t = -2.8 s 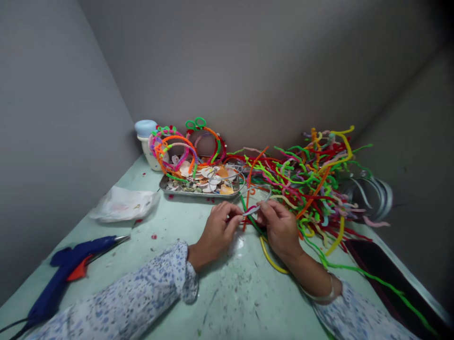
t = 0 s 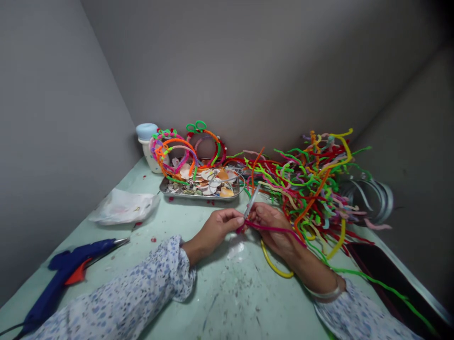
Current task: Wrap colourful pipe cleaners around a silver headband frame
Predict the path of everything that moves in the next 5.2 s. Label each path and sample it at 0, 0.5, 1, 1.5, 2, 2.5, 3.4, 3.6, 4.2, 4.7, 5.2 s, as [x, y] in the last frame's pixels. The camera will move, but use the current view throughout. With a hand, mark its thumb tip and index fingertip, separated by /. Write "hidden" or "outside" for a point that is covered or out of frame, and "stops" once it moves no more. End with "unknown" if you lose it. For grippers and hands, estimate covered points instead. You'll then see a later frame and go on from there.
silver headband frame: [252, 201] [255, 209] [252, 214] stops
magenta pipe cleaner: [270, 229] [273, 241] [265, 248] [263, 243] [264, 237] [258, 226] [244, 200] [242, 198] [240, 196] stops
left hand: [247, 220]/[245, 226] [250, 226]/[252, 231] [251, 225]/[255, 232] [252, 235]/[250, 229] [248, 226]/[244, 223] [244, 221]/[241, 220] [245, 221]/[238, 224] [244, 221]/[239, 224] [244, 219]/[238, 224] stops

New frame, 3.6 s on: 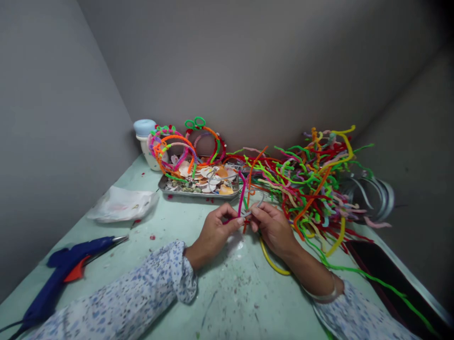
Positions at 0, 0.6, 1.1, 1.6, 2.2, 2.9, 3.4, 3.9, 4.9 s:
silver headband frame: [249, 214] [249, 214] [249, 214] [249, 213] [253, 207] [256, 204] [250, 209] stops
magenta pipe cleaner: [242, 195] [240, 194] [238, 196] [238, 196] [250, 193] [253, 192] [244, 193] stops
left hand: [243, 219]/[238, 222] [243, 217]/[238, 222] [243, 217]/[238, 223] [241, 215]/[237, 225] [237, 211]/[237, 205] [228, 204]/[234, 203] [237, 216]/[239, 217] [240, 216]/[243, 215] [241, 216]/[244, 211]
right hand: [252, 208]/[250, 215] [254, 208]/[250, 214] [254, 208]/[251, 214] [253, 208]/[250, 215] [262, 199]/[261, 206] [263, 198]/[264, 205] [256, 203]/[255, 211] [254, 206]/[254, 210] [256, 206]/[256, 210]

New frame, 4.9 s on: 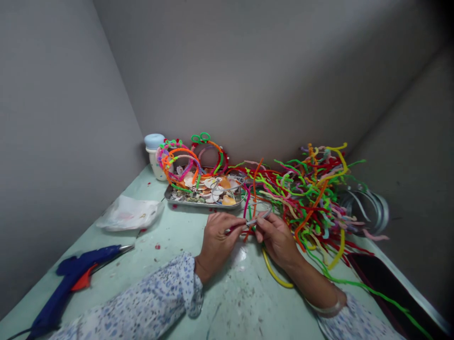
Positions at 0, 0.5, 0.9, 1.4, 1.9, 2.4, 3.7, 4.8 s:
silver headband frame: [253, 222] [253, 222] [252, 221] [251, 222] [252, 221] [252, 220] [251, 222] [249, 211]
magenta pipe cleaner: [246, 206] [248, 206] [244, 209] [244, 210] [244, 210] [248, 218] [248, 228] [256, 236]
left hand: [244, 226]/[247, 222] [245, 225]/[248, 222] [245, 225]/[247, 222] [243, 224]/[247, 225] [244, 224]/[245, 224] [243, 225]/[245, 225] [243, 225]/[244, 228] [237, 219]/[239, 223]

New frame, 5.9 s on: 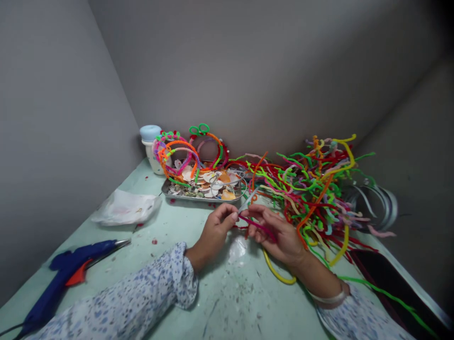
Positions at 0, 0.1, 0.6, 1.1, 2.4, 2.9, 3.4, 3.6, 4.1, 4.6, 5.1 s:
silver headband frame: [247, 202] [246, 200] [256, 217] [254, 218] stops
magenta pipe cleaner: [258, 227] [257, 224] [258, 236] [258, 236] [259, 247] [257, 250] [256, 243] [259, 243] [263, 236] [252, 217] [242, 210]
left hand: [239, 214]/[238, 217] [238, 213]/[236, 216] [248, 224]/[245, 228] [244, 221]/[245, 227] [248, 223]/[245, 232] [247, 222]/[244, 232] [240, 229]/[244, 225] [240, 228]/[243, 224] [242, 225]/[241, 227] [244, 224]/[242, 227] [246, 226]/[241, 229]

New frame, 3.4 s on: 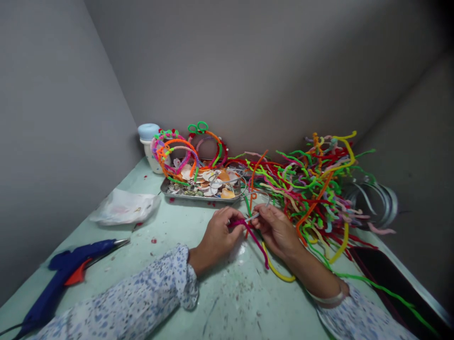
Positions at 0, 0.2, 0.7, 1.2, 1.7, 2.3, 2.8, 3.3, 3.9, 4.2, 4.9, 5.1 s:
magenta pipe cleaner: [256, 241] [258, 241] [263, 235] [251, 215] [241, 209] [244, 208] [239, 205] [237, 205] [242, 205] [242, 203] [242, 200] [241, 199]

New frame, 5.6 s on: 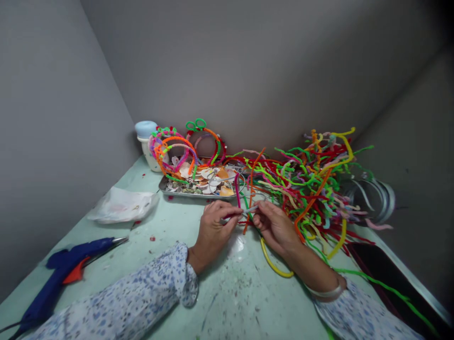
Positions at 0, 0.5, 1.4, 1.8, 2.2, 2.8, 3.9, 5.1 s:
magenta pipe cleaner: [238, 194] [239, 193] [240, 199] [245, 211] [243, 207] [245, 217] [247, 225] [248, 242]
left hand: [239, 215]/[243, 212] [241, 215]/[243, 212] [241, 216]/[244, 212] [239, 216]/[243, 215] [240, 215]/[240, 213] [240, 215]/[241, 218] [240, 216]/[241, 220] [241, 214]/[241, 224]

